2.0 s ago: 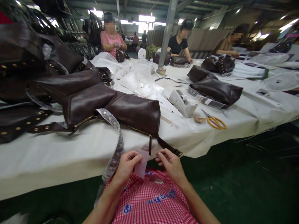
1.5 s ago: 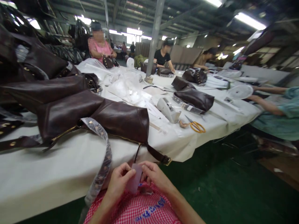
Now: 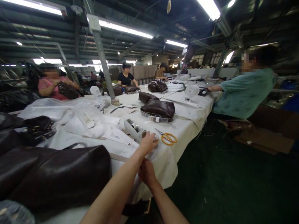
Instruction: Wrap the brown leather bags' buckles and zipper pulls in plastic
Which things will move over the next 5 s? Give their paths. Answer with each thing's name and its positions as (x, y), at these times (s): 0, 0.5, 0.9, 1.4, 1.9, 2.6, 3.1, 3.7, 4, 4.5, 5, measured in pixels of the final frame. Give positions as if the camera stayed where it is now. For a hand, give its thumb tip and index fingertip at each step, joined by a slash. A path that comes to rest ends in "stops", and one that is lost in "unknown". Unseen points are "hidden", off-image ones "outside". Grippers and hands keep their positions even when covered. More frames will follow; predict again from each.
small translucent plastic sleeve: hidden (132, 166) outside outside outside outside outside outside outside outside outside
left hand: (155, 142)/(155, 136) (99, 187)/(103, 199) outside outside outside outside outside outside outside outside outside
right hand: (138, 163)/(135, 163) (134, 164)/(135, 170) outside (99, 221)/(104, 214) outside outside outside outside outside outside (105, 205)/(103, 207)

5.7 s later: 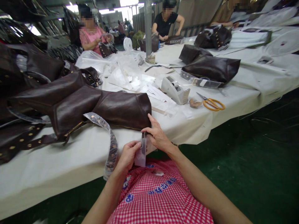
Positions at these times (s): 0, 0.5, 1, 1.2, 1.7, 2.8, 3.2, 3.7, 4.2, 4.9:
small translucent plastic sleeve: (141, 153) (144, 144) (144, 142) (144, 142) (143, 142) (139, 137) (140, 135) (141, 136) (140, 135) (140, 139)
left hand: (143, 144)/(143, 145) (146, 132)/(143, 135) (141, 131)/(140, 134) (141, 131)/(140, 134) (144, 136)/(143, 140) (141, 138)/(141, 139) (142, 136)/(143, 137) (145, 134)/(140, 138) (144, 135)/(140, 139) unknown
right hand: (150, 134)/(141, 132) (152, 134)/(146, 132) (153, 139)/(150, 140) (151, 138)/(149, 138) (146, 133)/(147, 133) (141, 130)/(142, 132) (143, 131)/(143, 134) (145, 134)/(146, 137) (142, 133)/(142, 136) (141, 134)/(143, 136)

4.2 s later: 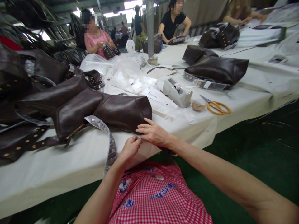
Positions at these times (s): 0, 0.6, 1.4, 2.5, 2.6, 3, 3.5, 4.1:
small translucent plastic sleeve: (140, 139) (139, 144) (139, 149) (139, 147) (140, 149) (142, 141) (140, 143) (141, 144)
brown leather bag with zipper pull: (125, 113) (124, 114) (120, 116) (119, 114) (119, 116) (123, 116) stops
piece of clear tape: hidden hidden hidden (190, 94) (185, 98) (160, 118) (141, 139) (143, 140)
right hand: (142, 138)/(142, 140) (140, 139)/(142, 141) (172, 128)/(168, 126) (189, 86)/(191, 87) unknown

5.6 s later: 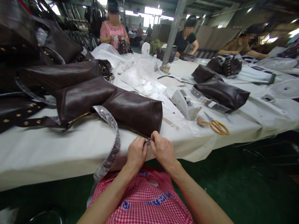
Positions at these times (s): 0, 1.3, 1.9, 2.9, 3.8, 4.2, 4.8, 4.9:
small translucent plastic sleeve: (148, 143) (147, 145) (148, 145) (149, 147) (149, 151) (149, 152) (150, 150) (151, 149)
left hand: (145, 143)/(147, 146) (148, 144)/(148, 149) (150, 142)/(145, 147) (149, 144)/(147, 149) (151, 144)/(149, 148) (152, 144)/(149, 147) (154, 141)/(151, 145) (154, 140)/(151, 145)
right hand: (154, 141)/(152, 140) (153, 141)/(153, 141) (153, 142)/(153, 142) (150, 142)/(153, 146) (156, 141)/(153, 139) (157, 141)/(152, 138) (156, 141)/(153, 141) (155, 140)/(153, 142)

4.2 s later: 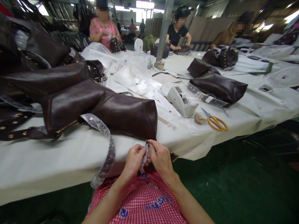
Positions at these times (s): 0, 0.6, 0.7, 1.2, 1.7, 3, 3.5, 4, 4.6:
small translucent plastic sleeve: (145, 157) (146, 154) (146, 154) (145, 156) (146, 154) (146, 144) stops
left hand: (147, 148)/(145, 152) (149, 145)/(146, 149) (149, 144)/(147, 149) (141, 145)/(144, 146) (147, 146)/(147, 146) (146, 145)/(147, 143) (145, 146)/(146, 143) (146, 145)/(147, 143) (147, 144)/(148, 144)
right hand: (152, 144)/(147, 141) (151, 145)/(149, 145) (150, 144)/(149, 146) (148, 141)/(151, 140) (148, 140)/(148, 141) (152, 143)/(154, 142) (151, 143)/(157, 143) (154, 144)/(154, 145) (156, 142)/(154, 142)

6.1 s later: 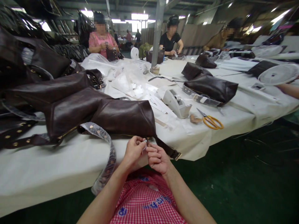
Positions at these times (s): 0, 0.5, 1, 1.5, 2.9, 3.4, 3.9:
small translucent plastic sleeve: (145, 145) (148, 148) (147, 148) (144, 155) stops
left hand: (146, 142)/(144, 141) (148, 141)/(144, 144) (148, 147)/(146, 149) (147, 152)/(146, 153) (149, 149)/(145, 155) (149, 144)/(149, 150) (151, 144)/(150, 150)
right hand: (148, 144)/(154, 149) (155, 145)/(152, 144) (153, 149)/(150, 149) (148, 145)/(147, 150) (149, 149)/(151, 143) (151, 146)/(148, 147) (152, 144)/(151, 141)

